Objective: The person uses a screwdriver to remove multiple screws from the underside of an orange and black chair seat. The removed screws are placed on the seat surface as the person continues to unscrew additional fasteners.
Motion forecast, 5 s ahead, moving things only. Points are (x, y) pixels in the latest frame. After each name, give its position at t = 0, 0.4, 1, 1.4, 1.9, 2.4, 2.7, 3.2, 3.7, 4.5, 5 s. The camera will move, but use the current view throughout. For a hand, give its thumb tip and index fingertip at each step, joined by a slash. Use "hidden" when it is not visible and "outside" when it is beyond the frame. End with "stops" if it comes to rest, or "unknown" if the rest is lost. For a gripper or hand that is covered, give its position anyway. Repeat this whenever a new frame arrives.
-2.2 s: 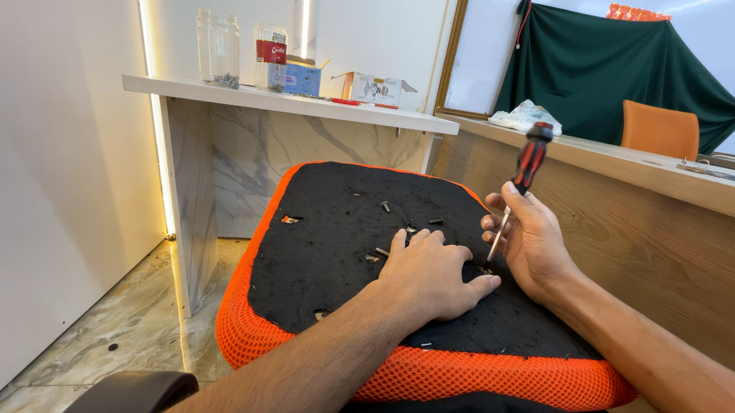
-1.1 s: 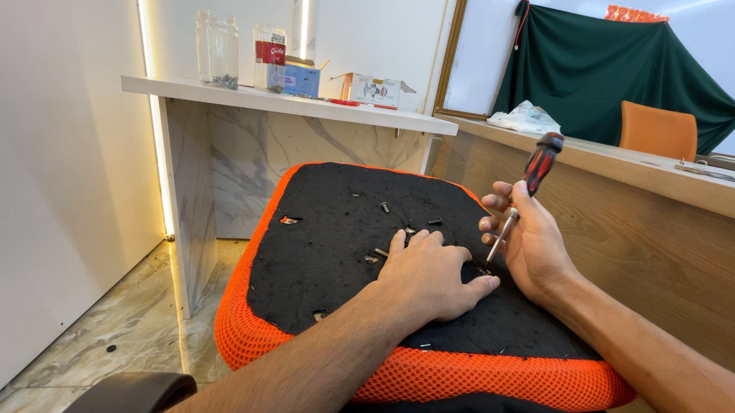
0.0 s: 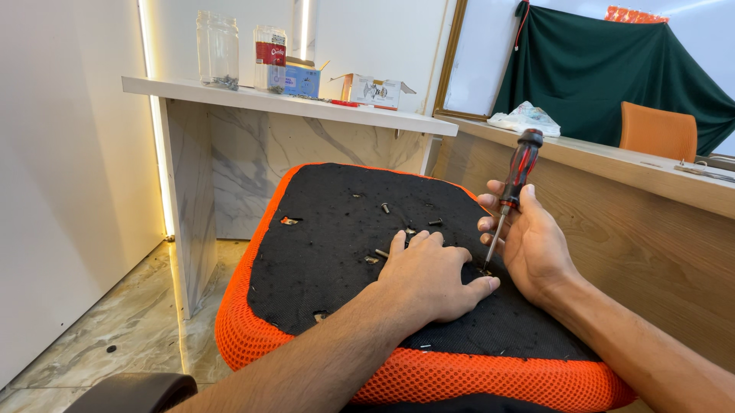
red and black screwdriver: (511, 197) (527, 197) (516, 199) (525, 200) (522, 200) (531, 205) (517, 202) (513, 200) (509, 199) (516, 203) (520, 204)
right hand: (532, 186)/(491, 190) (527, 186)/(500, 193) (536, 187)/(497, 190) (535, 188)/(501, 196) (515, 194)/(493, 196) (521, 191)/(508, 204) (536, 188)/(501, 196) (526, 188)/(497, 194) (522, 189)/(494, 190) (526, 192)/(493, 195) (535, 192)/(497, 195)

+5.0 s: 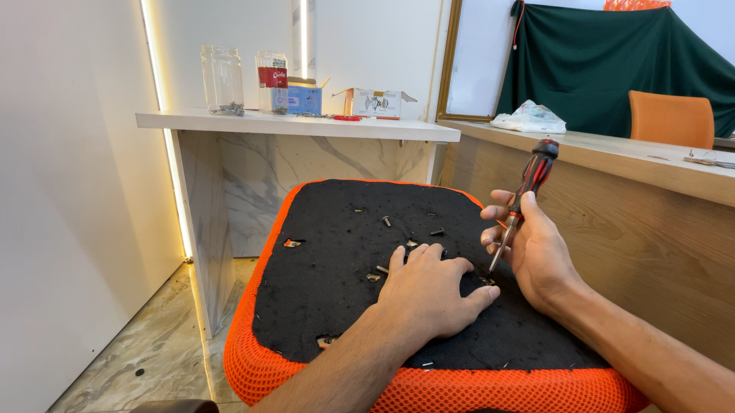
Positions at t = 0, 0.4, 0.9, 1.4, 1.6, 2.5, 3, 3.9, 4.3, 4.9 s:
red and black screwdriver: (519, 206) (514, 202) (517, 210) (528, 221) (534, 223) (535, 225) (534, 227) (532, 229) (532, 230) (528, 212)
short dark metal screw: (384, 270) (384, 270) (384, 270) (384, 270) (384, 270) (381, 273) (380, 275) (341, 236) (374, 261) (385, 264)
left hand: (495, 297)/(467, 274) (494, 297)/(467, 275) (502, 306)/(474, 281) (513, 314)/(482, 284) (508, 310)/(478, 282) (403, 279)/(393, 247) (373, 287)/(377, 273) (341, 234)/(344, 237) (372, 271)/(367, 266) (386, 275)/(376, 271)
right hand: (532, 194)/(495, 199) (513, 196)/(498, 204) (524, 200)/(499, 202) (537, 205)/(513, 208) (544, 207)/(521, 212) (544, 210)/(522, 215) (544, 211)/(521, 217) (544, 215)/(520, 220) (545, 214)/(519, 221) (537, 197)/(511, 204)

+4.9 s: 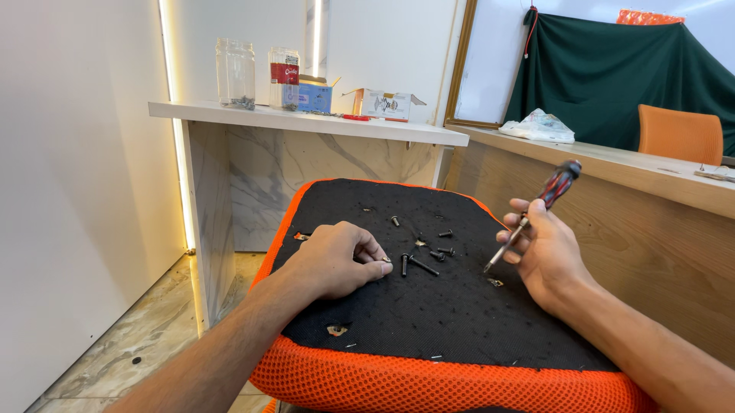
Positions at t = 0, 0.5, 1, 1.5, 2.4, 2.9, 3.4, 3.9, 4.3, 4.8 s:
red and black screwdriver: (531, 216) (408, 186) (429, 188) (429, 189) (407, 192) (410, 194) (408, 194) (408, 191) (413, 193) (416, 199)
left hand: (386, 272)/(377, 268) (383, 275)/(368, 269) (380, 276)/(373, 266) (381, 276)/(374, 265) (386, 276)/(377, 266) (364, 270)/(378, 257) (386, 256)/(380, 252) (399, 258)/(388, 253) (390, 274)/(387, 260) (364, 254)/(369, 235)
right hand: (540, 201)/(514, 207) (409, 179)/(386, 180) (432, 177)/(410, 176) (429, 181)/(408, 180) (407, 184)/(386, 190) (415, 187)/(390, 189) (405, 191)/(393, 194) (412, 185)/(394, 200) (423, 181)/(395, 187) (427, 184)/(398, 183)

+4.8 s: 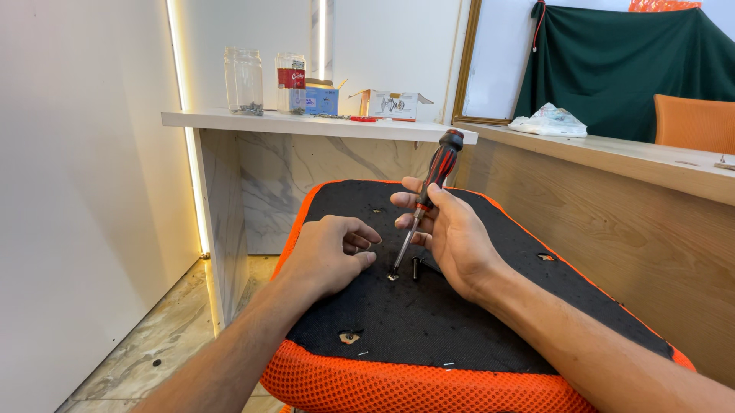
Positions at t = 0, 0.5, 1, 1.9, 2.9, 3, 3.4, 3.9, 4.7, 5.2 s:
red and black screwdriver: (424, 201) (431, 202) (431, 203) (421, 193) (421, 197) (419, 194) (430, 202) (421, 197) (405, 200) (407, 197)
left hand: (373, 256)/(378, 237) (392, 268)/(383, 255) (392, 265)/(383, 249) (380, 257)/(385, 251) (382, 259)/(387, 252) (385, 261)/(386, 252) (388, 267)/(386, 251) (387, 267)/(388, 253) (389, 274)/(390, 258) (384, 275)/(389, 257)
right hand: (435, 185)/(406, 184) (444, 179)/(410, 187) (438, 183)/(409, 192) (422, 188)/(404, 195) (438, 185)/(404, 189) (429, 185)/(404, 188) (445, 181)/(404, 186) (407, 188)/(394, 201) (410, 160)/(395, 157) (409, 169)/(392, 175)

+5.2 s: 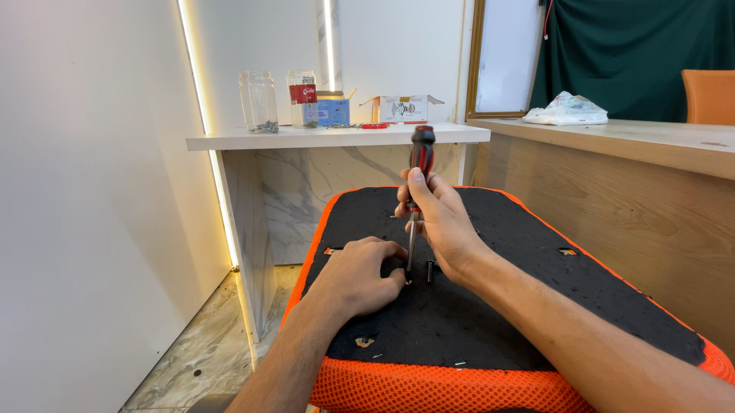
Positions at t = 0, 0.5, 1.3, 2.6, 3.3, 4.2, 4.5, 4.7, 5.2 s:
red and black screwdriver: (417, 200) (428, 196) (420, 197) (437, 203) (426, 208) (431, 205) (415, 201) (428, 206) (424, 201)
short dark metal screw: (409, 276) (412, 259) (410, 269) (415, 274) (408, 275) stops
left hand: (400, 278)/(404, 259) (418, 260)/(409, 257) (416, 274)/(408, 266) (418, 281)/(413, 271) (412, 281)/(407, 272) (401, 272)/(391, 244) (401, 271)/(390, 257) (399, 268)/(390, 258) (398, 265)/(377, 249)
right hand: (416, 171)/(400, 179) (414, 175)/(402, 190) (433, 172)/(400, 180) (435, 170)/(422, 185) (450, 175)/(415, 183) (433, 177)/(415, 185) (422, 179)/(407, 186) (427, 177)/(412, 185) (424, 175)/(405, 184)

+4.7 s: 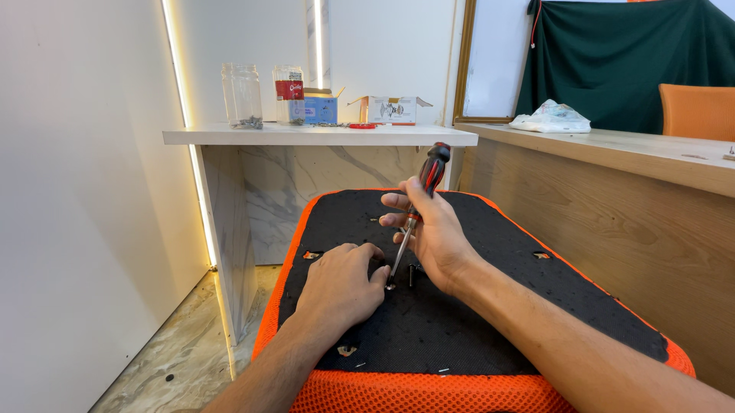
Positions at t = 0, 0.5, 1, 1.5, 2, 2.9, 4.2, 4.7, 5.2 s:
red and black screwdriver: (417, 210) (412, 204) (413, 205) (416, 205) (418, 208) (401, 203) (410, 206) (415, 209) (417, 209)
left hand: (386, 272)/(377, 261) (385, 268)/(364, 252) (387, 270)/(365, 257) (387, 269)/(364, 257) (385, 268)/(365, 257) stops

